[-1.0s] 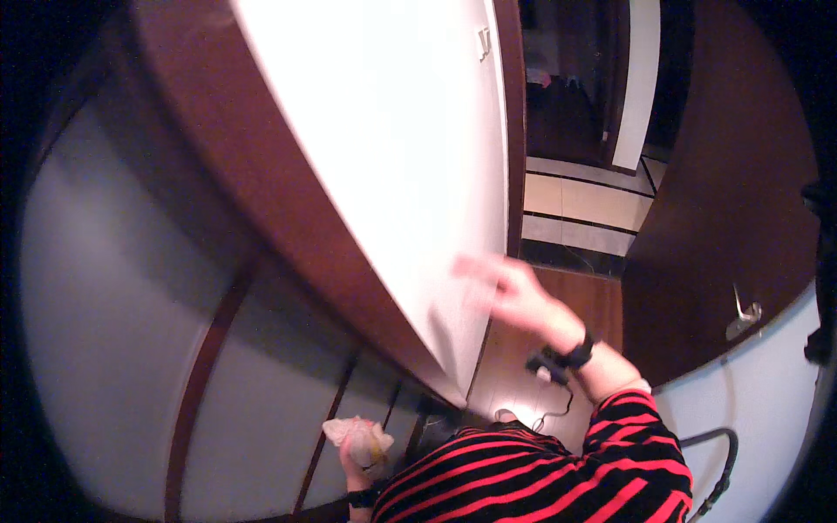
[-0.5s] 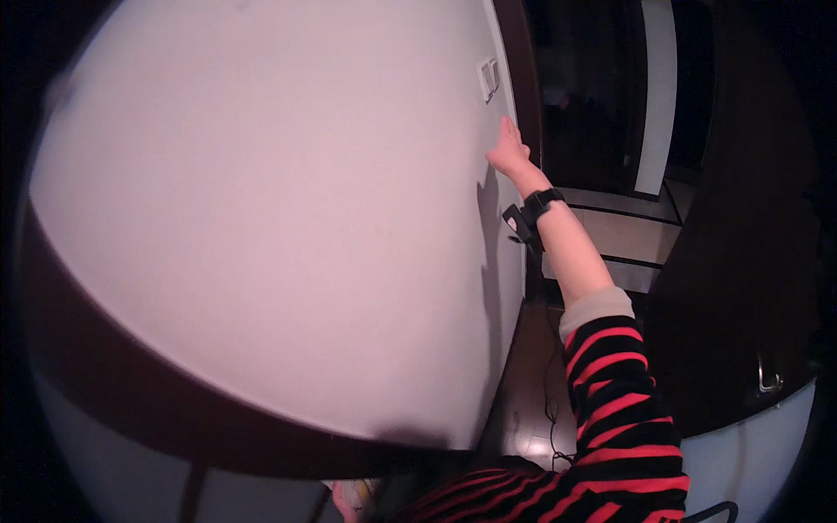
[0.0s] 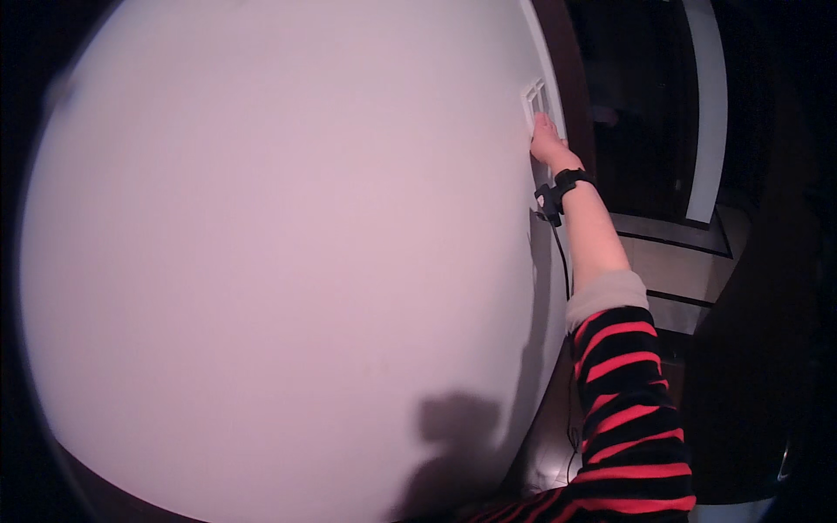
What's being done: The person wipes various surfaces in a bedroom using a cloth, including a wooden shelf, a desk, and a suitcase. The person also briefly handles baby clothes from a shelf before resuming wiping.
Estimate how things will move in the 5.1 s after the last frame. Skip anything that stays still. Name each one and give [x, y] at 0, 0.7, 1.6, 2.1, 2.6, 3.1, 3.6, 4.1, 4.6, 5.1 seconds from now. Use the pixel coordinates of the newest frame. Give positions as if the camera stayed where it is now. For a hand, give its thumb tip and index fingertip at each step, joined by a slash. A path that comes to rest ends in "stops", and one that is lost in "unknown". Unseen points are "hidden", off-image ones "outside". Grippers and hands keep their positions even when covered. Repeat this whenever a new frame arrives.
beige and yellow cloth: outside outside outside outside outside outside outside outside outside [260, 522]
dark wooden door with frosted glass panels: [185, 515] [185, 515] outside outside outside outside [415, 522] stops
left hand: [357, 479]/[372, 471] outside outside outside outside outside outside outside outside [246, 513]/[256, 512]
right hand: [530, 135]/[537, 116] [404, 479]/[393, 458] outside outside outside outside outside outside outside outside

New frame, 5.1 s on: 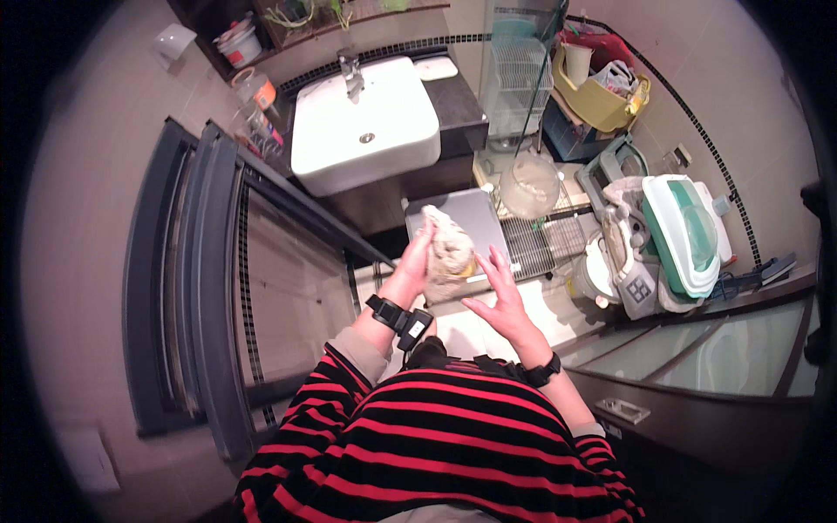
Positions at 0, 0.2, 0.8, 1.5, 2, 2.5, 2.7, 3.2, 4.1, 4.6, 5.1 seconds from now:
beige and yellow cloth: [447, 251] [448, 208] [450, 118] [420, 82] [448, 129] [445, 93] [439, 92] [446, 117] [461, 110] [456, 104] [447, 107]
left hand: [424, 219]/[452, 226] [437, 186]/[465, 195] [402, 121]/[402, 132] [412, 138]/[408, 149] [413, 142]/[407, 155] [408, 146]/[402, 158] [404, 147]/[398, 159] [401, 144]/[393, 154] [399, 150]/[391, 160] stops
right hand: [468, 301]/[479, 258] [447, 233]/[453, 198] [450, 133]/[449, 120] [416, 82]/[413, 73] [449, 142]/[445, 128] [441, 99]/[441, 89] [429, 101]/[430, 90] [437, 138]/[437, 125] [452, 117]/[457, 106] [449, 108]/[453, 100] [436, 128]/[431, 119]

